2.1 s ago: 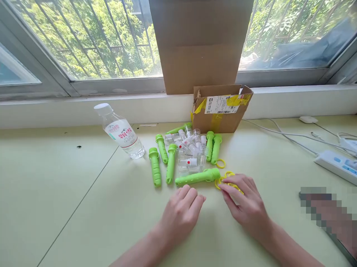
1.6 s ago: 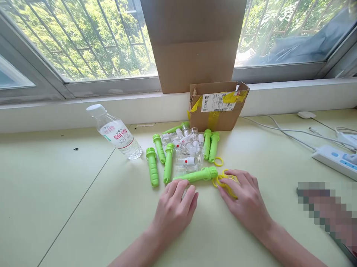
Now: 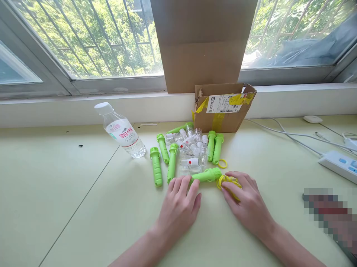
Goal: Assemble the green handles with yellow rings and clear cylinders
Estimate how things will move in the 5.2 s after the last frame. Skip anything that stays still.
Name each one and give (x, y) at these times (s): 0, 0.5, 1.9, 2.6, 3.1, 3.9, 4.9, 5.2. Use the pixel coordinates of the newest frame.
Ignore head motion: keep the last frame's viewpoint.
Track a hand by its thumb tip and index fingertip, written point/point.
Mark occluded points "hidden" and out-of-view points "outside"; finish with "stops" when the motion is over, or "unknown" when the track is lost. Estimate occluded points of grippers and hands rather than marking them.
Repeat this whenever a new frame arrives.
green plastic handle: (200, 177) (199, 179) (200, 185) (201, 185) (208, 192) (209, 194) (209, 196) (209, 198)
yellow plastic ring: (223, 182) (222, 182) (226, 182) (231, 179) (228, 183) (227, 187) (228, 190) (228, 190)
left hand: (196, 193)/(199, 182) (195, 192)/(197, 182) (189, 192)/(192, 184) (193, 191)/(193, 184) (201, 198)/(197, 193) (202, 200)/(200, 195) (204, 204)/(200, 201) (206, 207)/(203, 204)
right hand: (226, 188)/(222, 187) (225, 187)/(221, 187) (228, 188)/(224, 189) (235, 189)/(232, 188) (235, 194)/(230, 183) (233, 197)/(227, 184) (230, 201)/(232, 199) (230, 199)/(233, 199)

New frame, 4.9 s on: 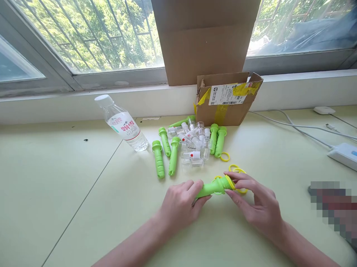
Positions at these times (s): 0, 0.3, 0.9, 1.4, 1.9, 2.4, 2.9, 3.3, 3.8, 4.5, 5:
left hand: (206, 196)/(202, 194) (208, 199)/(204, 196) (209, 197)/(205, 197) (211, 194)/(205, 200) (212, 198)/(205, 190) (209, 198)/(205, 193) (210, 195)/(204, 196) (210, 192)/(205, 195) (209, 199)/(202, 194) (205, 190)/(206, 200) (212, 200)/(201, 197)
right hand: (232, 193)/(234, 192) (232, 192)/(235, 191) (231, 192)/(235, 191) (233, 194)/(236, 194) (232, 194)/(235, 195) (230, 192)/(234, 192) (230, 191)/(232, 192) (230, 191)/(233, 192) (231, 192)/(235, 193) (227, 192)/(230, 183) (229, 193)/(234, 191)

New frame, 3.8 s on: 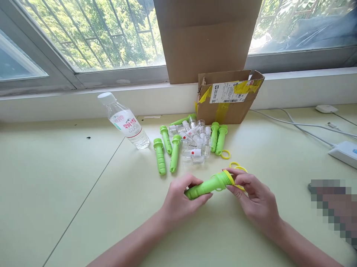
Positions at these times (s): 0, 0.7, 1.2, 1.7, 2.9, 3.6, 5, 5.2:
left hand: (210, 195)/(203, 190) (206, 186)/(206, 196) (212, 195)/(202, 193) (210, 191)/(207, 193) (212, 192)/(212, 193) (213, 192)/(212, 196) (211, 192)/(208, 196) (211, 191)/(208, 201)
right hand: (231, 188)/(235, 189) (227, 188)/(231, 179) (229, 189)/(234, 187) stops

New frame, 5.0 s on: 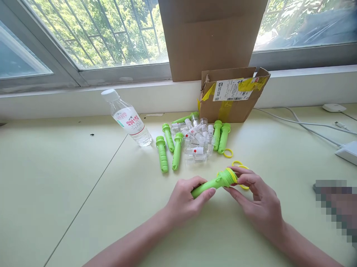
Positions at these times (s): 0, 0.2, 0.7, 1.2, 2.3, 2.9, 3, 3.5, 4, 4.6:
left hand: (213, 190)/(210, 194) (213, 188)/(210, 198) (215, 195)/(206, 187) (213, 191)/(210, 190) (212, 187)/(208, 198) (215, 194)/(211, 193) (214, 192)/(212, 192) (212, 188)/(213, 193) (216, 198)/(208, 191) (215, 196)/(211, 193)

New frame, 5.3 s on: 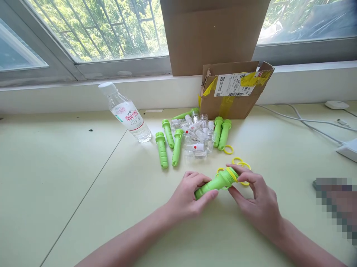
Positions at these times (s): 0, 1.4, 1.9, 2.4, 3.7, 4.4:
left hand: (217, 195)/(215, 191) (211, 187)/(208, 185) (213, 185)/(207, 186) (211, 189)/(206, 182) (213, 185)/(208, 189) (211, 190)/(209, 182)

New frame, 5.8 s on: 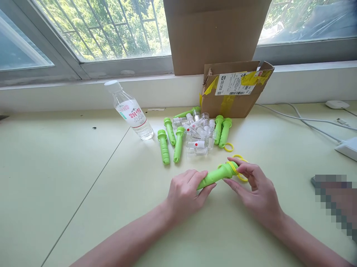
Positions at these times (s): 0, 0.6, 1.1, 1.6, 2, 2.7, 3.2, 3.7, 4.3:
left hand: (212, 185)/(209, 178) (212, 185)/(208, 178) (212, 181)/(208, 180) (212, 183)/(204, 176) (212, 184)/(204, 184) (212, 178)/(205, 186) (215, 186)/(205, 180) (215, 185)/(207, 184) (215, 185)/(208, 178)

